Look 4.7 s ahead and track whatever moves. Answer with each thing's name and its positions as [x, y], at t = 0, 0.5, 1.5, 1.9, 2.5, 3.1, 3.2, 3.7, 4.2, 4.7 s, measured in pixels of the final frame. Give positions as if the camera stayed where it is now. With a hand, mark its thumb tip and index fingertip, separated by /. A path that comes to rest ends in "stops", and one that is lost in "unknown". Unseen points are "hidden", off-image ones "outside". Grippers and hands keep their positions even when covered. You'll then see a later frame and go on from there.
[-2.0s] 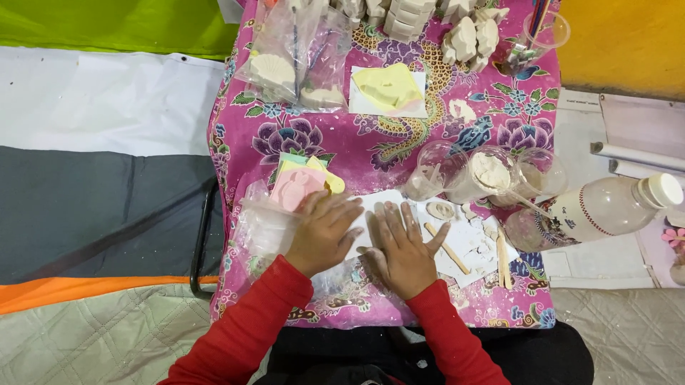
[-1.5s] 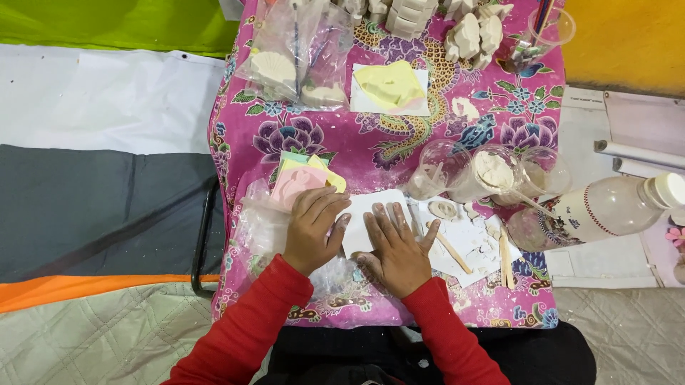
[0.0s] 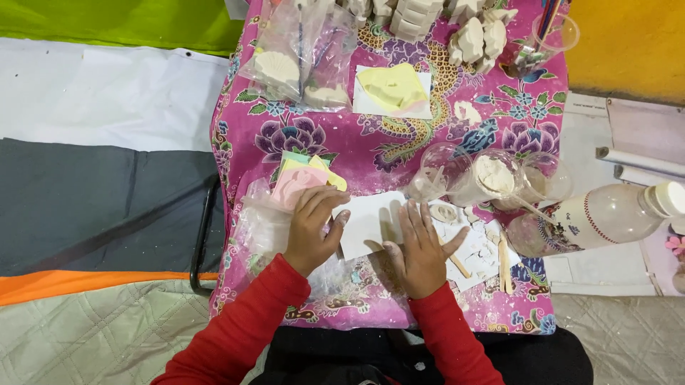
left hand: [347, 210]/[349, 201] [345, 195]/[347, 182] [362, 208]/[358, 190] [364, 218]/[358, 190] [359, 212]/[358, 190] [346, 189]/[354, 181] [345, 189]/[354, 181] [346, 188]/[354, 181] stops
right hand: [384, 239]/[399, 207] [410, 237]/[408, 230] [366, 251]/[379, 214] [363, 251]/[376, 216] [361, 255]/[371, 220] [349, 262]/[356, 221] [348, 260]/[356, 219] [345, 265]/[351, 223] [344, 267]/[349, 225] [350, 261]/[359, 219]

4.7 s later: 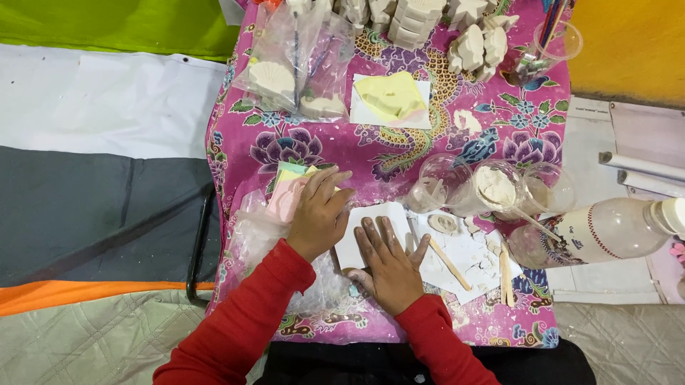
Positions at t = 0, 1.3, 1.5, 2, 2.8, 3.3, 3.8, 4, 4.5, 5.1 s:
left hand: [349, 200]/[353, 192] [355, 212]/[353, 198] [354, 215]/[351, 202] [358, 219]/[361, 200] [349, 214]/[362, 202] stops
right hand: [348, 273]/[357, 230] [363, 258]/[379, 221] [363, 257]/[379, 221] [356, 270]/[368, 231] [346, 271]/[355, 229] [345, 271]/[353, 229] [341, 269]/[351, 227] [341, 270]/[351, 227] [341, 269]/[352, 227] [352, 260]/[368, 219]

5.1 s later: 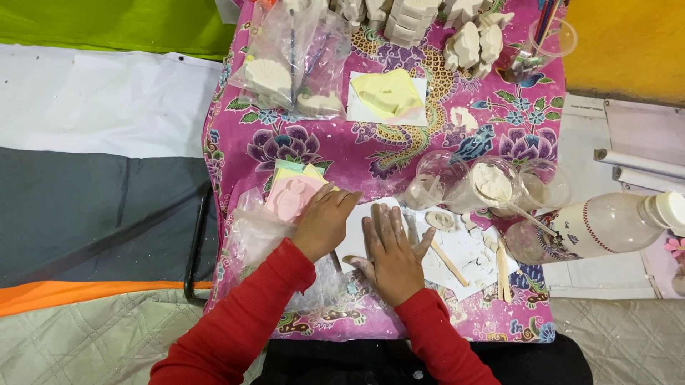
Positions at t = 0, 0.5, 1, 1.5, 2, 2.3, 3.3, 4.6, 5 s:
right hand: [349, 258]/[365, 217] [354, 255]/[376, 217] [352, 249]/[372, 209] [337, 262]/[347, 220] [343, 249]/[353, 212] [348, 248]/[363, 211] [361, 263]/[384, 225] [338, 259]/[350, 219] [348, 255]/[371, 216]

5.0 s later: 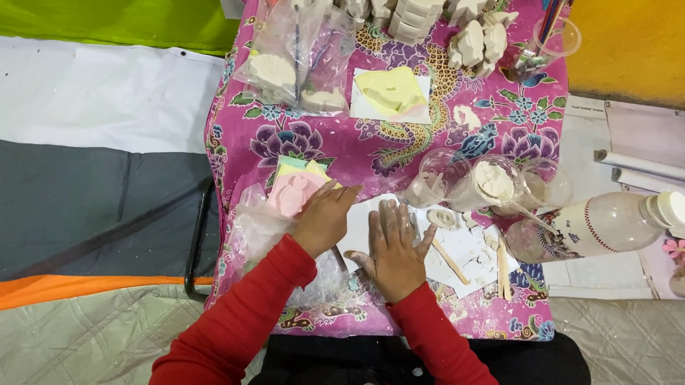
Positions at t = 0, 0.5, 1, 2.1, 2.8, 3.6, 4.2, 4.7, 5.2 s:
left hand: [342, 206]/[358, 188] [346, 206]/[357, 188] [345, 221]/[358, 188] [343, 205]/[358, 186] stops
right hand: [350, 252]/[373, 214] [339, 254]/[354, 213] [337, 273]/[348, 231] [358, 241]/[377, 206] [362, 268]/[384, 225] [336, 276]/[350, 229] [343, 271]/[360, 229] [339, 249]/[356, 212] [359, 246]/[383, 211]

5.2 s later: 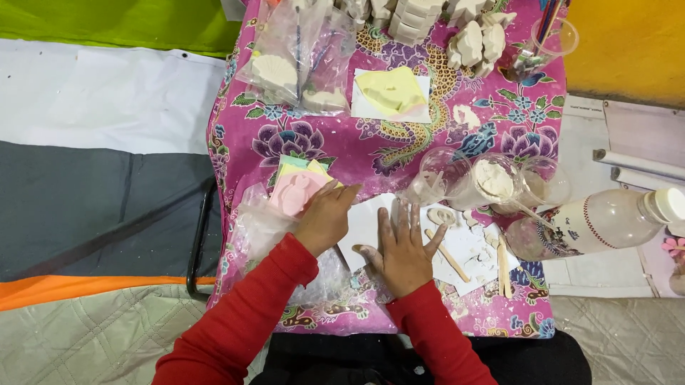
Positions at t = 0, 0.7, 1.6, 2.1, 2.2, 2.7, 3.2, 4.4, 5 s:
white paper sheet: [370, 231] [370, 231] [370, 231] [375, 230] [375, 230] [372, 228] [372, 232] [392, 251] [394, 256]
left hand: [343, 204]/[358, 185] [343, 205]/[359, 187] [344, 204]/[358, 187] [368, 219]/[374, 197] [378, 234]/[382, 209] [369, 265]/[377, 235] [359, 208]/[365, 199] [379, 232]/[389, 215] [382, 233]/[390, 214]
right hand: [360, 244]/[383, 210] [351, 257]/[368, 220] [376, 256]/[395, 224] [404, 271]/[394, 251] [398, 268]/[392, 248] [391, 264]/[385, 248] [388, 259]/[384, 246] [416, 261]/[400, 250] [414, 262]/[401, 246]

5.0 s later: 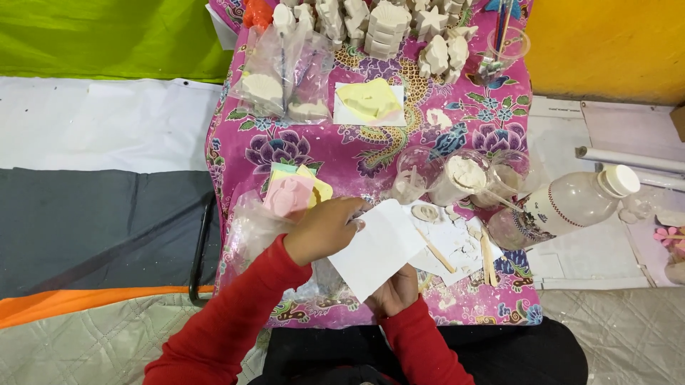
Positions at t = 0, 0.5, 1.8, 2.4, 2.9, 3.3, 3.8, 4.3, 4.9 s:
white paper sheet: [376, 248] [385, 229] [369, 231] [390, 209] [431, 104] [431, 115] [444, 74] [428, 115] [426, 119]
pink silicone star mold: hidden hidden [369, 234] [393, 214] [432, 106] [432, 117] [446, 78] [428, 118] [430, 121]
left hand: [360, 223]/[368, 207] [416, 272]/[402, 219] [341, 224]/[357, 222] [368, 197]/[380, 199] [426, 96]/[405, 94] [424, 114]/[408, 111] [443, 68]/[426, 60] [424, 110]/[417, 107] [429, 108]/[415, 100]
right hand: [396, 255]/[386, 242] [402, 244]/[400, 225] [386, 223]/[399, 194] [403, 209]/[416, 180] [443, 95]/[451, 88] [443, 107]/[448, 104] [457, 67]/[462, 70] [437, 101]/[443, 106] [432, 115]/[436, 112]

